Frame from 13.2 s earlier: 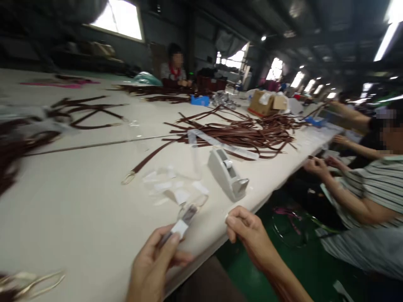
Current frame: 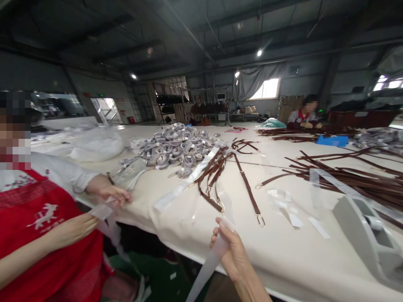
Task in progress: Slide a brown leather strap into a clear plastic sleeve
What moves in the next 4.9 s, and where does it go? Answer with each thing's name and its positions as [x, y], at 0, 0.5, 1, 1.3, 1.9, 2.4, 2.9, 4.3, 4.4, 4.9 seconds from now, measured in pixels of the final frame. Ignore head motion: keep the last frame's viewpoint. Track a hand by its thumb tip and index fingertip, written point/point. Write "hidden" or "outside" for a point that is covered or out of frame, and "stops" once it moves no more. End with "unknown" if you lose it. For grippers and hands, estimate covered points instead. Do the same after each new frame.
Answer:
brown leather strap with gold buckle: [246, 182] [246, 182] [246, 182] [246, 182] [246, 182] [246, 182] [246, 182] [242, 198] [242, 197] [234, 202]
clear plastic sleeve: [212, 260] [194, 301] [189, 283] [199, 275] [203, 269] [208, 254] [206, 256] [221, 253] stops
right hand: [221, 223]/[218, 222] outside outside [212, 272]/[197, 275] [204, 270]/[203, 286] [215, 259]/[212, 276] [212, 259]/[209, 275] [250, 233]/[250, 232] [250, 229]/[250, 227] [230, 249]/[229, 246]

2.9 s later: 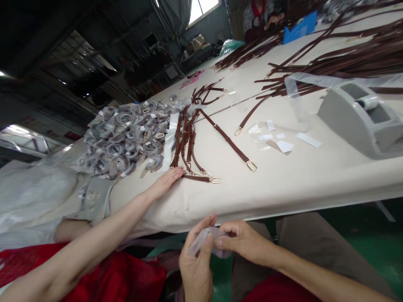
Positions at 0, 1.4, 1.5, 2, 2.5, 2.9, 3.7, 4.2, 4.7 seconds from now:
brown leather strap with gold buckle: [217, 128] [205, 178] [205, 177] [198, 190] [233, 153] [249, 151] [233, 164] [240, 161] [209, 141]
clear plastic sleeve: [209, 241] [220, 236] [221, 237] [218, 242] [214, 247] [210, 230] [217, 231] [214, 220] [219, 226]
left hand: [207, 236]/[207, 228] [220, 230]/[227, 228] [220, 231]/[229, 228] [220, 234]/[226, 243] [211, 234]/[217, 226] [206, 225]/[212, 213] [219, 233]/[222, 226] [218, 223]/[221, 223] [221, 228]/[224, 226]
right hand: [214, 247]/[220, 252] [235, 221]/[237, 213] [233, 214]/[235, 207] [223, 240]/[223, 230] [243, 154]/[248, 146] [221, 233]/[229, 235] [254, 197]/[261, 198] [268, 187]/[280, 187] [235, 173]/[243, 168]

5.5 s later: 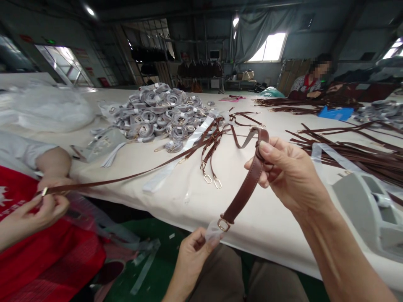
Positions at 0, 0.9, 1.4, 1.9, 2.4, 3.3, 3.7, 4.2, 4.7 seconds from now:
brown leather strap with gold buckle: [260, 133] [242, 141] [248, 140] [251, 150] [259, 162] [256, 161] [250, 164] [250, 177] [249, 191]
clear plastic sleeve: [213, 232] [214, 235] [214, 235] [214, 228] [215, 227] [219, 231] [218, 227] [221, 229] [221, 232]
left hand: [219, 239]/[216, 243] [219, 245]/[219, 240] [218, 238]/[217, 235] [219, 229]/[216, 225] [218, 232]/[213, 238] [222, 233]/[218, 241] [225, 232]/[217, 240] [227, 234]/[220, 235] [228, 238]/[219, 243]
right hand: [259, 143]/[262, 154] [236, 159]/[243, 161] [235, 167]/[242, 167] [227, 193]/[232, 190] [242, 179]/[237, 186] [231, 191]/[227, 198] [228, 197]/[222, 195] [235, 185]/[226, 186] [245, 178]/[235, 182]

